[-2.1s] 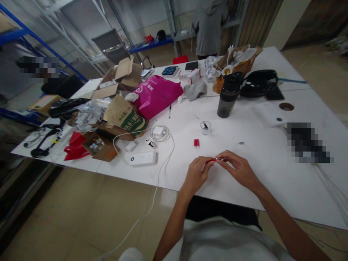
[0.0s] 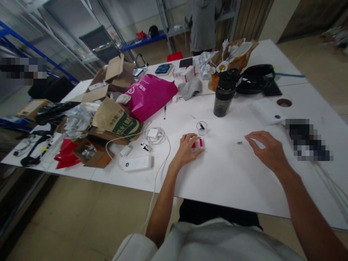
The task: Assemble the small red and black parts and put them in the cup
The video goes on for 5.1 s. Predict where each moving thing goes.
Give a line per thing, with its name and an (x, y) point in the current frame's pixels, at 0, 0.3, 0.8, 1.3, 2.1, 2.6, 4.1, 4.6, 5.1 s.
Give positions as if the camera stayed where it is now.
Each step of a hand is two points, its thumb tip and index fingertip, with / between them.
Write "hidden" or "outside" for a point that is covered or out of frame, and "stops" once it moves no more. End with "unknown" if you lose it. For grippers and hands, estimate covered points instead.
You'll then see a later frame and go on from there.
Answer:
small silver metal tip: (245, 137) (242, 140) (242, 142) stops
left hand: (203, 150)/(202, 139) (201, 150)/(200, 140) (200, 151)/(199, 141) (200, 151)/(198, 141) (195, 138)/(195, 133) (201, 130)/(203, 128) (202, 124)/(204, 125) stops
right hand: (248, 140)/(245, 138) (246, 142)/(242, 140) (246, 143)/(243, 140) (246, 144)/(242, 141) (223, 125)/(220, 123) (201, 123)/(197, 121) (206, 121)/(204, 125) (207, 120)/(204, 121) (206, 120)/(204, 120)

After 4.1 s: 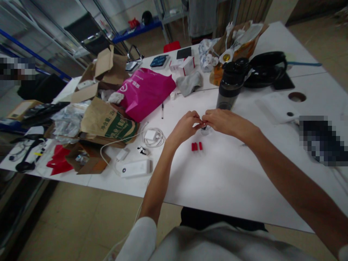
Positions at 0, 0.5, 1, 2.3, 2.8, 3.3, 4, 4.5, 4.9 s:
left hand: (204, 125)/(206, 126) (202, 125)/(206, 126) (203, 124)/(205, 125) (198, 158)/(195, 141) (195, 155)/(195, 143) (196, 155)/(195, 144) (195, 153)/(192, 141) (167, 136)/(168, 133) (167, 136)/(167, 133)
right hand: (208, 121)/(206, 125) (209, 120)/(206, 122) (209, 121)/(206, 120) (208, 150)/(207, 143) (201, 154)/(198, 144) (199, 154)/(197, 143) (202, 152)/(198, 141) (203, 117)/(200, 113) (203, 123)/(202, 122)

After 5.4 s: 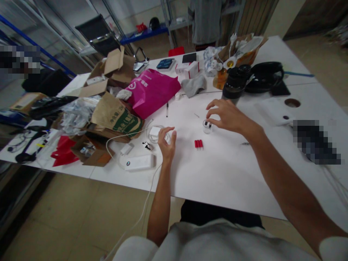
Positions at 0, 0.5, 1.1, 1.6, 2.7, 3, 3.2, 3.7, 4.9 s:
small black tube: (206, 123) (210, 141) (211, 168) (209, 167) (194, 154) (186, 144) (187, 142) (193, 140) (198, 143)
small silver metal tip: hidden (217, 138) (218, 168) (217, 167) (240, 156) (273, 142) (277, 139) (263, 142) (259, 144)
left hand: (175, 131)/(174, 129) (205, 153)/(196, 139) (206, 168)/(209, 168) (212, 172)/(210, 167) (198, 160)/(194, 154) (192, 148)/(186, 140) (195, 148)/(186, 136) (198, 147)/(194, 135) (203, 150)/(202, 139)
right hand: (208, 119)/(207, 120) (217, 139)/(216, 136) (217, 171)/(216, 167) (218, 170)/(216, 163) (241, 159)/(241, 155) (273, 145)/(274, 141) (276, 142)/(276, 138) (265, 144)/(265, 143) (262, 145)/(261, 144)

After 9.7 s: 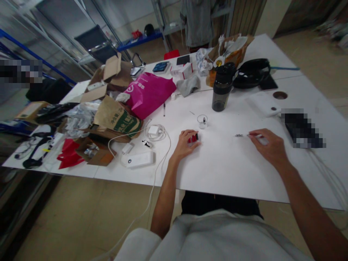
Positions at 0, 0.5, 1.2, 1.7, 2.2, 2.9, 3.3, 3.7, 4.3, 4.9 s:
left hand: (200, 143)/(200, 133) (198, 143)/(198, 133) (198, 144)/(196, 134) (197, 145)/(196, 135) (196, 145)/(195, 135) (197, 144)/(195, 134) (194, 139)/(190, 132) (193, 138)/(190, 132) (193, 139)/(190, 133) (187, 135)/(188, 132)

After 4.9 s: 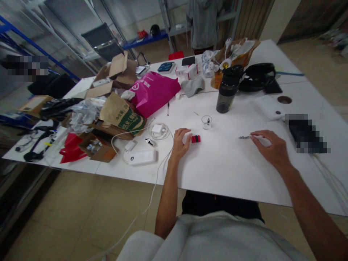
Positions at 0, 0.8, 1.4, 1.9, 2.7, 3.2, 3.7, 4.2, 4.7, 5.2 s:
small black tube: (208, 121) (208, 122) (207, 119) (209, 112) (204, 137) stops
left hand: (191, 134)/(192, 131) (184, 131)/(186, 129) (185, 132)/(186, 129) (190, 134)/(189, 130) (200, 140)/(200, 138) (199, 140)/(198, 139) (199, 139)/(199, 137) (200, 139)/(199, 137) (199, 138)/(199, 141) (198, 140)/(201, 138)
right hand: (251, 137)/(251, 136) (205, 117)/(208, 117) (208, 114)/(209, 115) (216, 108)/(217, 107) (208, 133)/(209, 137) (206, 138)/(208, 138) (207, 136)/(207, 139) (206, 138)/(208, 138) (205, 139)/(207, 139) (208, 136)/(209, 136)

